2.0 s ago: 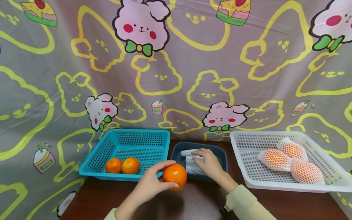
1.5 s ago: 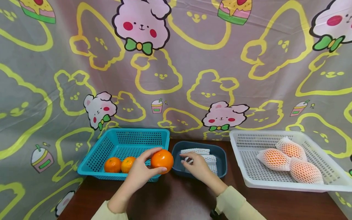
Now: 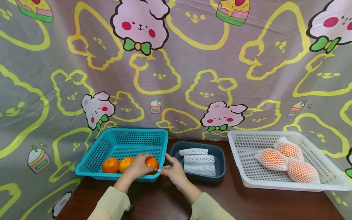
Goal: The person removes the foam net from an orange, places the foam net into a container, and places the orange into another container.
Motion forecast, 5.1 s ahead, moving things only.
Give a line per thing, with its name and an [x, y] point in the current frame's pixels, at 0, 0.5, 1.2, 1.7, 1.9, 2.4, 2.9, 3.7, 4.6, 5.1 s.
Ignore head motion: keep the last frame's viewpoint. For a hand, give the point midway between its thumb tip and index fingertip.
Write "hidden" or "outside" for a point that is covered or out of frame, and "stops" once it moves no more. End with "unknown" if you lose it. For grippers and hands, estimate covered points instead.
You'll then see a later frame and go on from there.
left hand: [155, 163] [154, 166] [152, 167] [153, 166] [154, 165] [156, 160] [164, 153] [190, 156] [226, 162] [237, 165]
right hand: [161, 162] [161, 161] [161, 162] [161, 162] [161, 162] [168, 155] [180, 149] [217, 145] [260, 152] [265, 158]

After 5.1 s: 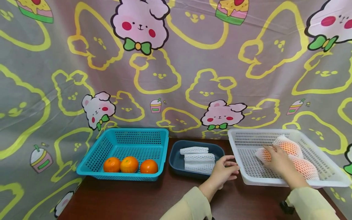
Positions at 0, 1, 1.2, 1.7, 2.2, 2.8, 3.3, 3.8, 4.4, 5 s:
orange: [272, 156] [272, 156] [272, 156] [270, 155] [267, 153] [258, 149] [249, 151] [239, 159] [221, 172] [210, 183]
white foam net: [268, 156] [269, 155] [269, 155] [268, 155] [265, 153] [257, 148] [248, 151] [237, 158] [220, 172] [209, 183]
left hand: [238, 163] [240, 165] [240, 165] [240, 165] [240, 164] [240, 166] [234, 170] [222, 172] [211, 178] [201, 182]
right hand: [264, 156] [272, 157] [271, 157] [267, 155] [262, 151] [254, 148] [246, 151] [235, 159] [216, 171] [206, 182]

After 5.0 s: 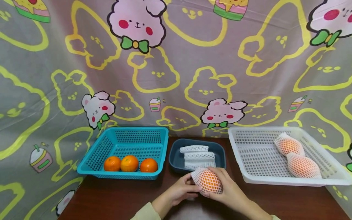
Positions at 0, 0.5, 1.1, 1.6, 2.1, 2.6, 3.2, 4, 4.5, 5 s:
orange: [209, 182] [205, 188] [205, 193] [205, 197] stops
white foam net: [207, 182] [204, 187] [205, 193] stops
left hand: [200, 181] [198, 185] [201, 187] [203, 189] [201, 187] [203, 190] [201, 189] [199, 191] [201, 193] [200, 190]
right hand: [206, 181] [204, 188] [204, 187] [204, 187] [203, 188] [204, 190] stops

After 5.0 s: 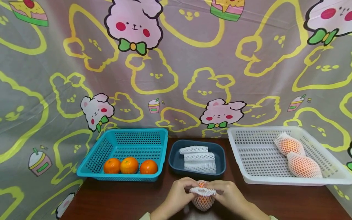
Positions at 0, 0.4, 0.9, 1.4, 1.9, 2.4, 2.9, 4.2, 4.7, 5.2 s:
orange: [202, 197] [201, 197] [200, 198] [198, 196] [197, 198] [196, 198] [196, 198] [193, 201] stops
white foam net: [203, 195] [201, 196] [200, 195] [199, 195] [199, 195] [197, 193] [197, 195] [201, 160] [197, 158] [195, 161]
left hand: [200, 191] [202, 192] [197, 192] [200, 192] [199, 194] [195, 189] [195, 190] [197, 199] stops
right hand: [206, 190] [205, 192] [206, 191] [201, 192] [202, 193] [200, 192] [200, 191] [208, 158] [201, 150] [198, 155]

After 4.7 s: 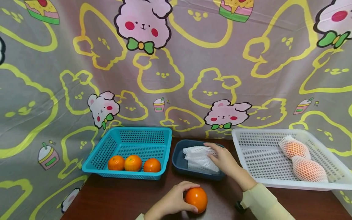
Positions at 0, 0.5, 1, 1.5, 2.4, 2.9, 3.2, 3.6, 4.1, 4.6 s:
orange: [196, 200] [196, 200] [196, 199] [196, 199] [195, 195] [188, 184] [178, 176] [165, 162] [153, 148] [148, 145]
left hand: [200, 198] [199, 198] [199, 197] [199, 196] [198, 193] [190, 181] [180, 172] [166, 159] [153, 145] [147, 142]
right hand: [205, 150] [201, 155] [201, 161] [202, 164] [205, 160] [202, 158] [197, 158] [188, 158] [174, 157] [167, 157]

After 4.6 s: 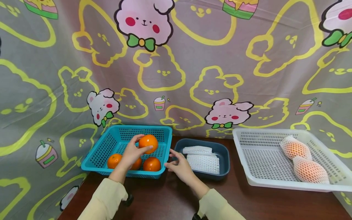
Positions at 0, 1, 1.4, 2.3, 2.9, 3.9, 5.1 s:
orange: [148, 144] [148, 148] [150, 149] [149, 149] [152, 149] [158, 146] [158, 146]
left hand: [147, 141] [149, 144] [152, 146] [151, 145] [150, 144] [158, 141] [200, 147]
right hand: [167, 156] [166, 158] [166, 158] [166, 158] [166, 158] [178, 152] [229, 152]

